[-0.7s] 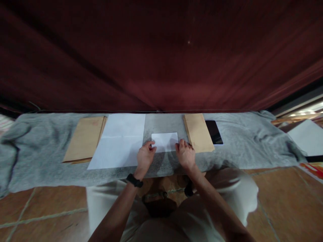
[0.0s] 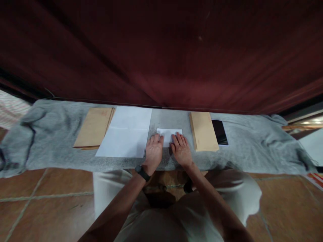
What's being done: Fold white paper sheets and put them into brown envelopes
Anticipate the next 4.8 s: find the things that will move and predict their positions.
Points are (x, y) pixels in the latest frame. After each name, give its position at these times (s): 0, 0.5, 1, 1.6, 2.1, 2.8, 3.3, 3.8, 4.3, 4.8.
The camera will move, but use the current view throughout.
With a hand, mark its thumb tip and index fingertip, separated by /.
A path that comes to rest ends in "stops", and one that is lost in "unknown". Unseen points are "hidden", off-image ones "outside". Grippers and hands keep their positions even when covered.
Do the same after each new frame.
left hand: (161, 143)/(164, 138) (170, 149)/(174, 142) (170, 150)/(174, 143) (171, 150)/(176, 142) (168, 149)/(172, 141) (173, 143)/(172, 133) (166, 142)/(162, 132) (165, 144)/(161, 133) stops
right hand: (172, 144)/(173, 136) (176, 145)/(174, 135) (174, 142)/(172, 135) (173, 142)/(174, 134) (174, 142)/(177, 132) (176, 141)/(178, 132) (177, 140)/(180, 132) stops

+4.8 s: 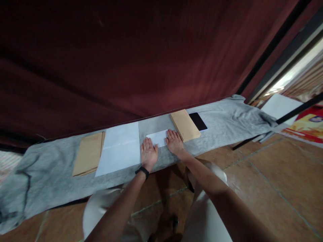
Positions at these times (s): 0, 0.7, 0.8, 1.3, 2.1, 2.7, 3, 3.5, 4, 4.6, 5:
small folded white paper: (158, 139) (158, 140) (160, 141) (152, 124) (158, 142) stops
left hand: (156, 146)/(150, 139) (151, 148)/(149, 138) (151, 148)/(151, 137) (147, 136)/(145, 123) (162, 151)/(158, 141) (162, 148)/(156, 138) (160, 151)/(159, 141) (158, 151)/(159, 143) (158, 151)/(159, 143) (170, 158)/(168, 147) (174, 153)/(171, 143)
right hand: (167, 139)/(168, 132) (164, 135)/(161, 131) (164, 136)/(162, 131) (159, 128)/(159, 128) (161, 143)/(159, 137) (164, 144)/(163, 136) (166, 143)/(167, 135) (161, 151)/(161, 141) (167, 152)/(169, 141) (171, 142)/(167, 140) (172, 136)/(168, 138)

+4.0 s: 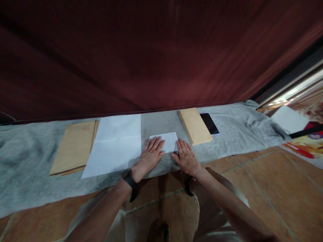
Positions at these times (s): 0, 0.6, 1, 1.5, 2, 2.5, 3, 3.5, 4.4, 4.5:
left hand: (163, 152)/(164, 142) (177, 163)/(175, 149) (181, 157)/(179, 145) (183, 163)/(181, 150) (173, 165)/(168, 153) (175, 170)/(171, 156) (176, 173)/(173, 155) (170, 162)/(169, 149) (165, 149)/(162, 138) (166, 149)/(164, 138)
right hand: (173, 154)/(177, 142) (179, 143)/(173, 140) (180, 137)/(174, 138) (176, 140)/(173, 140) (159, 149)/(154, 146) (156, 145)/(153, 140) (166, 142)/(163, 134) (167, 143)/(165, 134) stops

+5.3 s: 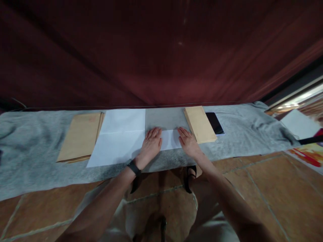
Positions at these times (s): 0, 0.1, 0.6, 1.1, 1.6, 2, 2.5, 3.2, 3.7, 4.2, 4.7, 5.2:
left hand: (160, 139)/(161, 131) (160, 137)/(161, 129) (158, 136)/(160, 133) (157, 141)/(161, 142) (159, 152)/(167, 146) (162, 153)/(169, 149) (165, 153)/(169, 150) (165, 149)/(164, 137) (173, 160)/(173, 148) (171, 167)/(167, 151) (176, 165)/(174, 151) (174, 163)/(173, 150)
right hand: (180, 138)/(177, 131) (179, 136)/(175, 129) (179, 132)/(174, 132) (180, 140)/(177, 141) (172, 147)/(168, 140) (176, 141)/(174, 133) (170, 147)/(166, 140) (172, 144)/(174, 134) (172, 153)/(169, 143) (176, 159)/(177, 146) (175, 163)/(174, 151) (176, 157)/(174, 148)

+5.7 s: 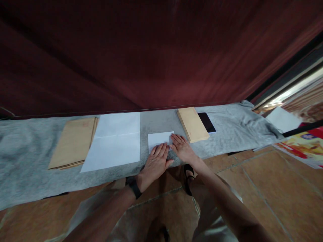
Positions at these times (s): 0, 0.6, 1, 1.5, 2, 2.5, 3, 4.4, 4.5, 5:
left hand: (171, 160)/(169, 148) (167, 150)/(167, 140) (163, 145)/(165, 137) (156, 150)/(159, 143) (172, 161)/(172, 150) (171, 148)/(169, 139) (160, 148)/(162, 140) (153, 157)/(157, 152) (158, 156)/(161, 148) (167, 150)/(168, 142)
right hand: (170, 146)/(170, 138) (171, 149)/(169, 141) (168, 156)/(164, 149) (168, 154)/(164, 147) (173, 145)/(169, 138) (173, 142)/(168, 136) (173, 144)/(169, 137) (176, 151)/(171, 147) (174, 150)/(169, 145) (172, 145)/(167, 139)

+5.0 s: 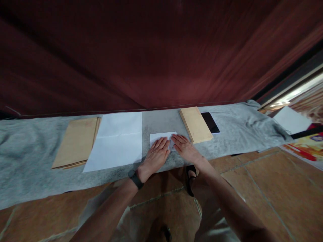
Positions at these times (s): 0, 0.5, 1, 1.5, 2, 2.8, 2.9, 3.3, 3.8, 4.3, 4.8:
left hand: (169, 151)/(170, 143) (173, 145)/(172, 136) (170, 147)/(168, 137) (167, 146)/(167, 138) (168, 148)/(167, 137) (168, 152)/(170, 144) (173, 155)/(173, 146) (175, 151)/(173, 143) (172, 149)/(172, 138) (173, 151)/(172, 142) (172, 155)/(168, 145)
right hand: (174, 146)/(170, 139) (176, 145)/(172, 137) (177, 145)/(174, 137) (177, 153)/(172, 147) (177, 153)/(172, 148) (179, 151)/(174, 146) (179, 150)/(174, 145) (177, 145)/(172, 141) (174, 143)/(171, 136) (175, 141)/(171, 134) (176, 140)/(172, 133)

